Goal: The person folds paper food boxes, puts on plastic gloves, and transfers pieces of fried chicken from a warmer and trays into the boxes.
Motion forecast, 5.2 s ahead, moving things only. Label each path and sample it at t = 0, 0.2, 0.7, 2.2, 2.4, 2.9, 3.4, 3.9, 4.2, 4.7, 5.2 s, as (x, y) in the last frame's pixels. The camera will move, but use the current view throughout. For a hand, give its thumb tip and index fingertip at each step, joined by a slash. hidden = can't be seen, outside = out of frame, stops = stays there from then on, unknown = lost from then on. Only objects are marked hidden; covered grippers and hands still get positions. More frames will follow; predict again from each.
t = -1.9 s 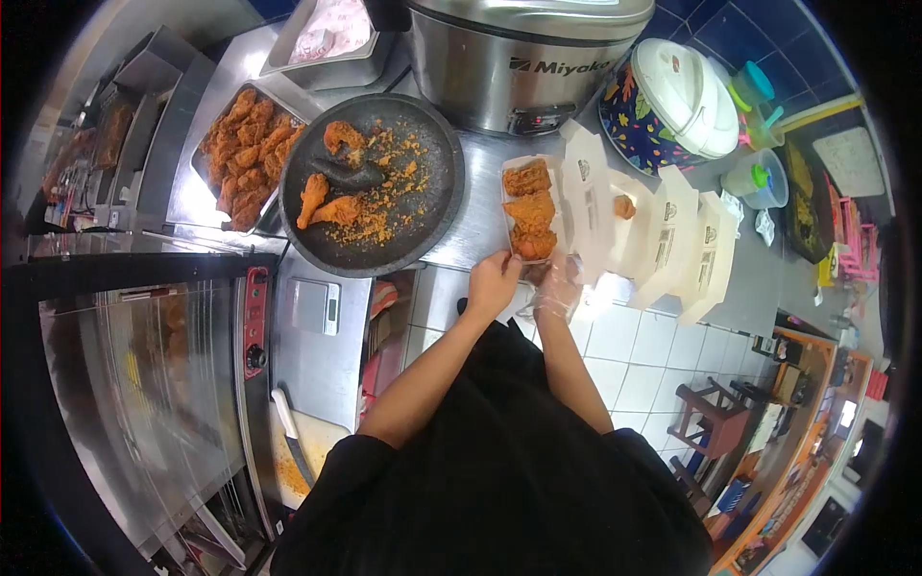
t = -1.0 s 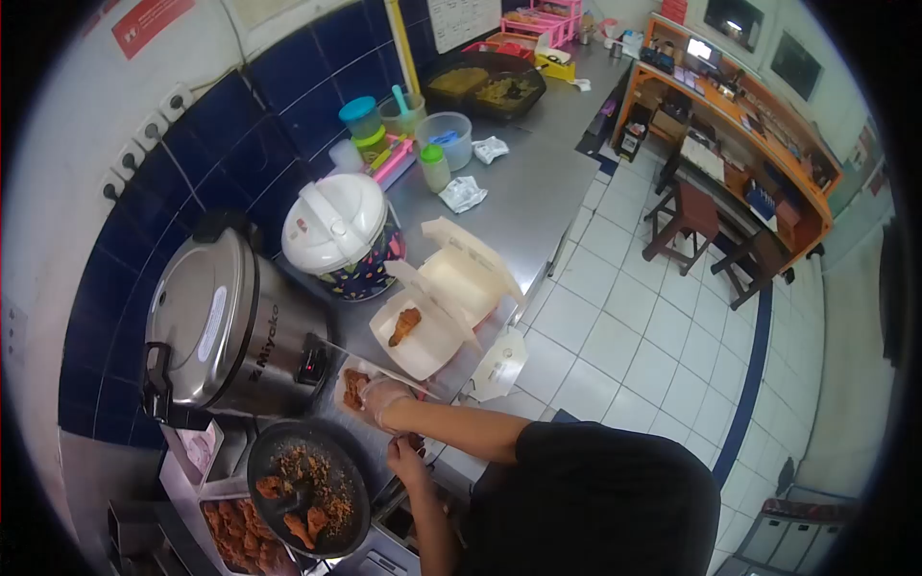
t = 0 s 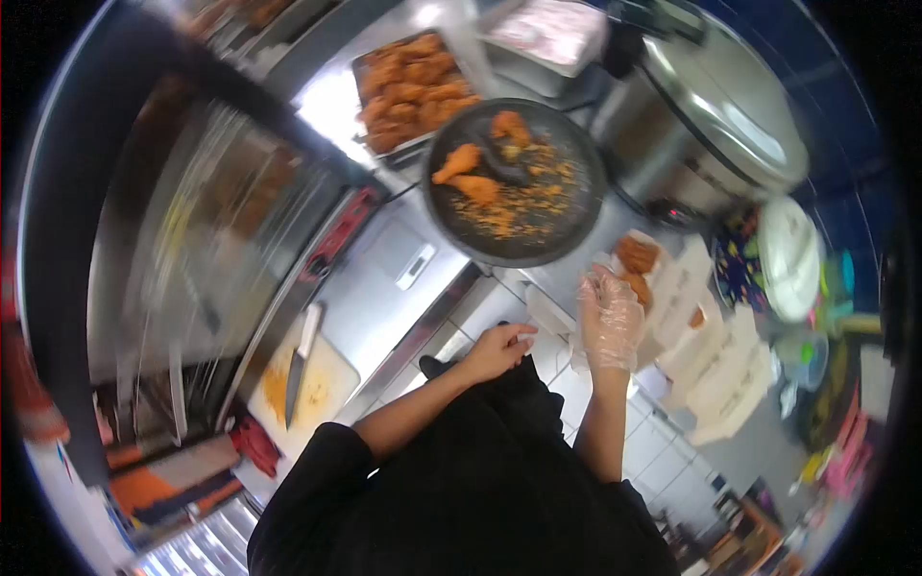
large fried chicken piece: hidden hidden hidden (176, 479) (238, 465) (537, 387) (648, 269) (640, 273) hidden hidden hidden
metal warmer tray: hidden hidden (149, 415) (159, 414) (151, 391) hidden hidden hidden hidden hidden hidden
left hand: (527, 341)/(532, 331) (455, 372)/(460, 356) (175, 447)/(187, 438) (170, 459)/(180, 458) (169, 432)/(178, 429) (177, 378)/(189, 366) (454, 317)/(462, 326) (579, 287)/(575, 302) (589, 286)/(588, 285) (598, 297)/(596, 290) (596, 295)/(596, 290)
right hand: (584, 282)/(594, 270) (473, 267)/(482, 257) (181, 447)/(175, 443) (161, 484)/(160, 458) (224, 463)/(222, 439) (549, 391)/(550, 362) (665, 262)/(657, 264) (662, 266)/(662, 274) (635, 282)/(631, 283) (639, 287)/(645, 283) (641, 283)/(659, 284)

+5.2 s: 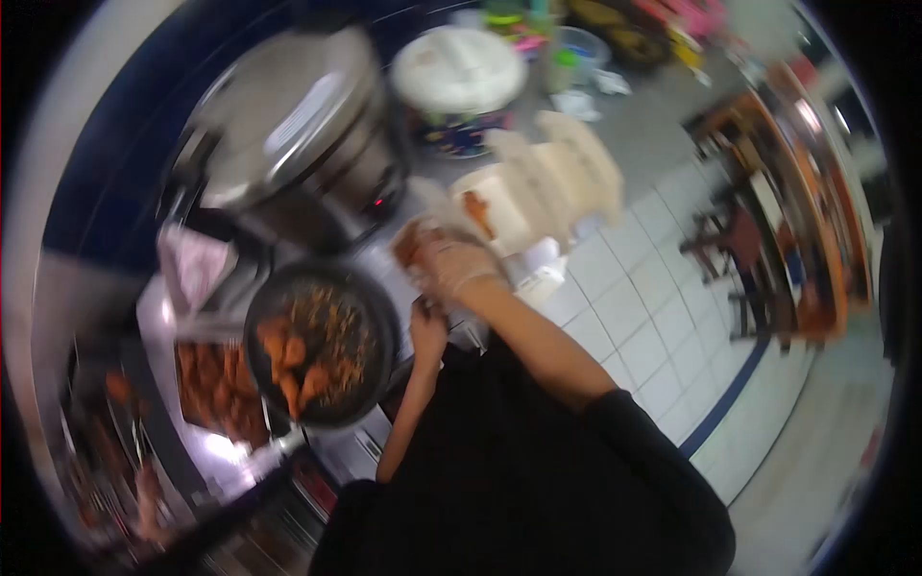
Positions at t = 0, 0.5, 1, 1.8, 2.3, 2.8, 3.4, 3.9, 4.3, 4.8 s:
large fried chicken piece: hidden (428, 265) (425, 264) (439, 280) (431, 286) (417, 280) (434, 277) stops
right hand: (427, 268)/(436, 244) (401, 248)/(414, 233) (405, 245)/(411, 224) (447, 275)/(442, 243) (461, 283)/(444, 260) (434, 284)/(415, 250) (444, 298)/(461, 236) (456, 287)/(449, 233) (454, 291)/(462, 266) (447, 292)/(465, 280)

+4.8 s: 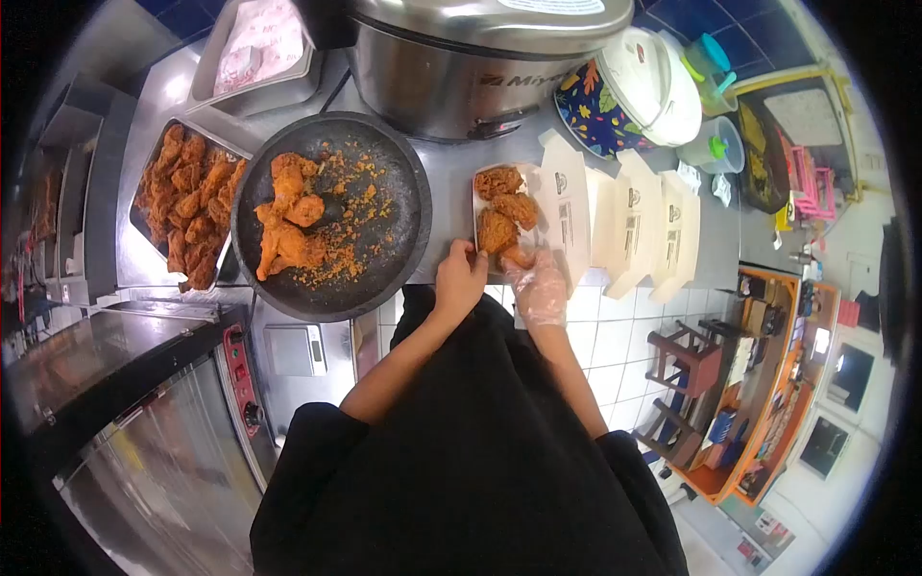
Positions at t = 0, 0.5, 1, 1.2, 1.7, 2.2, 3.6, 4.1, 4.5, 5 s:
white and red paper food box: (524, 219) (523, 221) (517, 215) (518, 221) (519, 219) (520, 219) (560, 344) (702, 298) (709, 249) (726, 239)
small fried chicken piece: (517, 256) (528, 259) (520, 248) (532, 247) (522, 257) (735, 239) stops
left hand: (481, 253)/(470, 249) (484, 252)/(476, 253) (484, 253)/(475, 253) (481, 253)/(474, 255) (481, 253)/(474, 253) (481, 253)/(475, 256) (530, 337)/(529, 328) (699, 292)/(695, 283) (697, 256)/(692, 250) (741, 321)/(745, 300)
right hand: (507, 259)/(529, 260) (532, 288)/(548, 273) (511, 252)/(539, 233) (523, 251)/(545, 237) (527, 262)/(541, 237) (532, 264)/(552, 239) (585, 380)/(574, 368) (721, 329)/(711, 321) (753, 288)/(739, 283) (773, 298)/(759, 271)

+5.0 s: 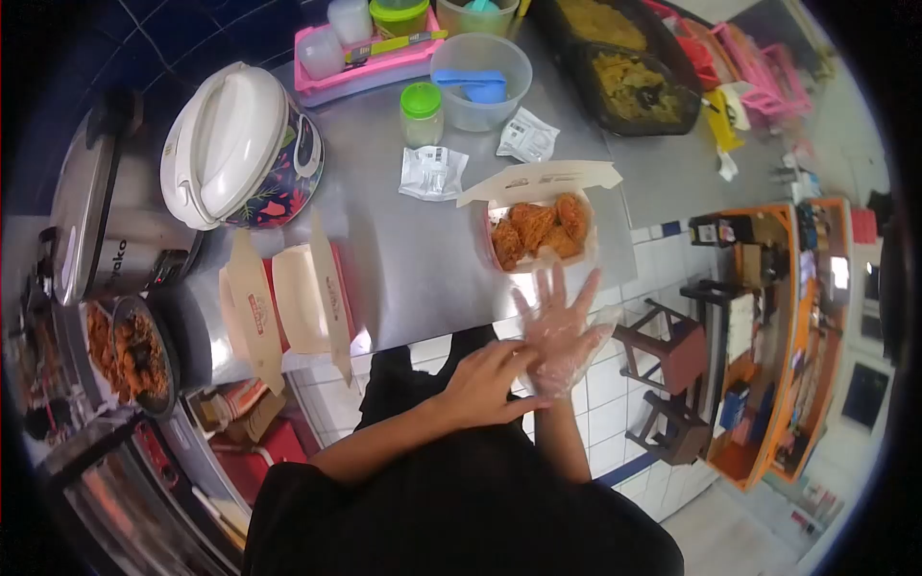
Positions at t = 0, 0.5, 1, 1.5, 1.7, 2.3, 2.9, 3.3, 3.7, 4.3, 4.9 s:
large fried chicken piece: (558, 243) (558, 243) (558, 243) (540, 248) (540, 249) (544, 248) (550, 241) (553, 243) (546, 257) (535, 247) (535, 247)
dark fried chicken piece: (506, 242) (506, 242) (506, 242) (506, 242) (506, 242) (506, 242) (506, 242) (506, 242) (506, 242) (509, 227) (514, 216)
fried chicken piece: (532, 223) (536, 221) (526, 235) (522, 220) (521, 219) (515, 211) (530, 219) (539, 224) (548, 229) (551, 220) (551, 220)
left hand: (537, 388)/(533, 350) (530, 302)/(522, 300) (495, 285)/(492, 278) (482, 274)/(482, 269) (493, 268)/(491, 262) (506, 259)/(499, 257) (534, 231)/(529, 227) (536, 233)/(535, 230) (535, 265)/(546, 258) (514, 233)/(512, 215) (495, 238)/(492, 238)
right hand: (614, 331)/(595, 269) (550, 242)/(541, 206) (543, 234)/(510, 212) (546, 259)/(544, 230) (551, 261)/(544, 225) (549, 237)/(536, 210) (555, 225)/(555, 202) (569, 233)/(572, 218) (560, 234)/(567, 212) (559, 267)/(562, 262) (607, 242)/(610, 236)

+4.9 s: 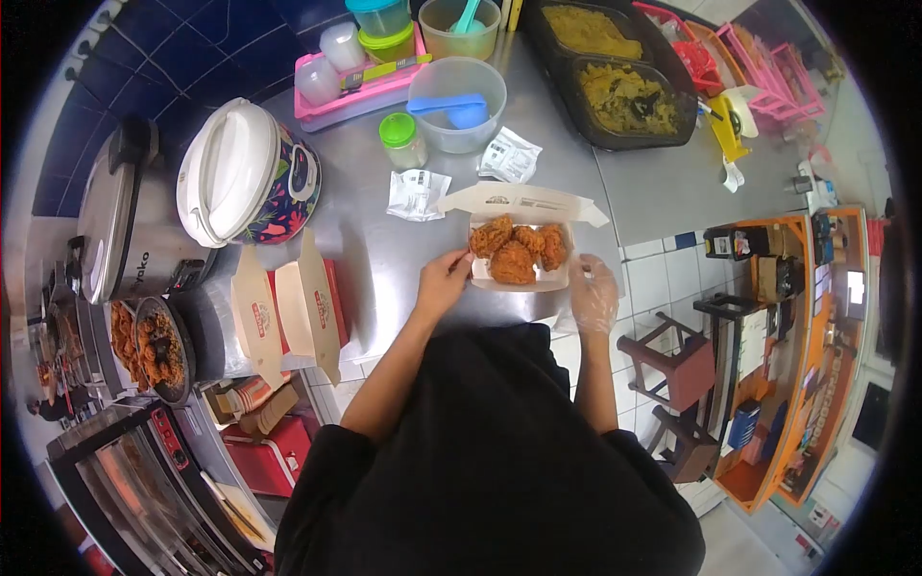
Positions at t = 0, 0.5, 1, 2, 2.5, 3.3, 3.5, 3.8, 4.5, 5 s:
white and red paper food box: (520, 245) (593, 198) stops
slim fried chicken drumstick: hidden hidden (242, 320) (251, 307) (249, 292) (257, 286) stops
fried chicken drumstick: hidden hidden hidden hidden hidden (154, 354) (164, 342) (226, 319) (251, 304) (251, 304)
left hand: (470, 257)/(470, 256) (550, 238)/(544, 240) (309, 433)/(284, 419) (213, 430)/(213, 419) (193, 410)/(198, 402) (180, 419)/(184, 412) (180, 416)/(185, 409) (187, 415)/(191, 406) (183, 421)/(186, 412) (187, 428)/(191, 419)
right hand: (578, 261)/(585, 255) (653, 233)/(656, 221) (508, 325)/(522, 320) (249, 292)/(256, 285) (242, 296)/(252, 282) (144, 349)/(148, 347) (153, 341)/(163, 334) (225, 335)/(233, 326) (141, 356)/(143, 339) (145, 347)/(153, 332)

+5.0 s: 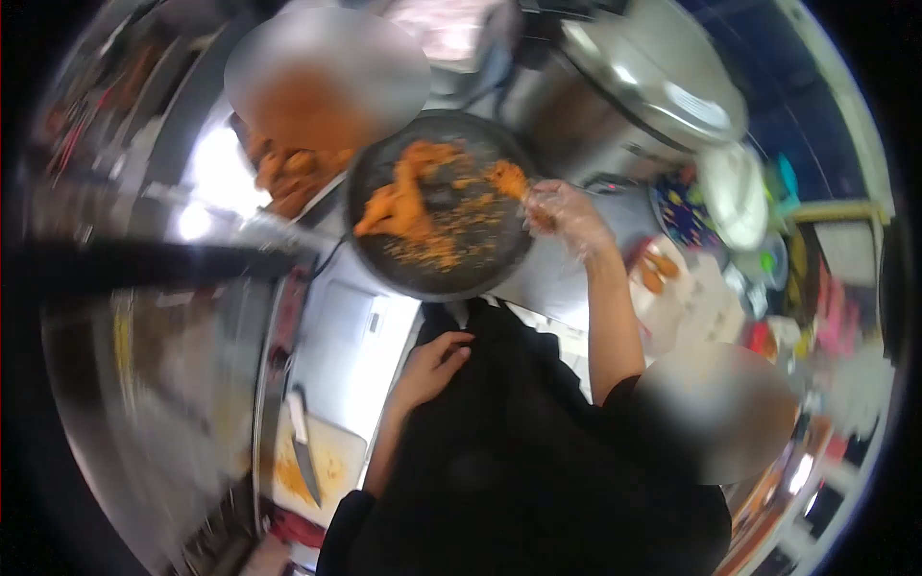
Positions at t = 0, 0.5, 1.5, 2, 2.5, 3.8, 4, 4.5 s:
fried chicken drumstick: (511, 183) (642, 293) (641, 273) stops
fried chicken drumstick: (408, 199) (408, 199) (408, 199) (408, 199) (403, 192) (642, 292) (645, 296) (650, 304)
left hand: (466, 353)/(467, 338) (507, 350)/(512, 337) (499, 344)/(500, 332) (481, 340)/(482, 327) (432, 349)/(432, 337) (499, 341)/(500, 329) (481, 341)/(482, 329) (472, 350)/(475, 338)
right hand: (530, 198)/(536, 188) (654, 299)/(659, 298) (648, 293)/(654, 294) (486, 185)/(490, 164) (401, 190)/(437, 175) (646, 286)/(650, 282) (576, 243)/(578, 220) (455, 258)/(461, 261)

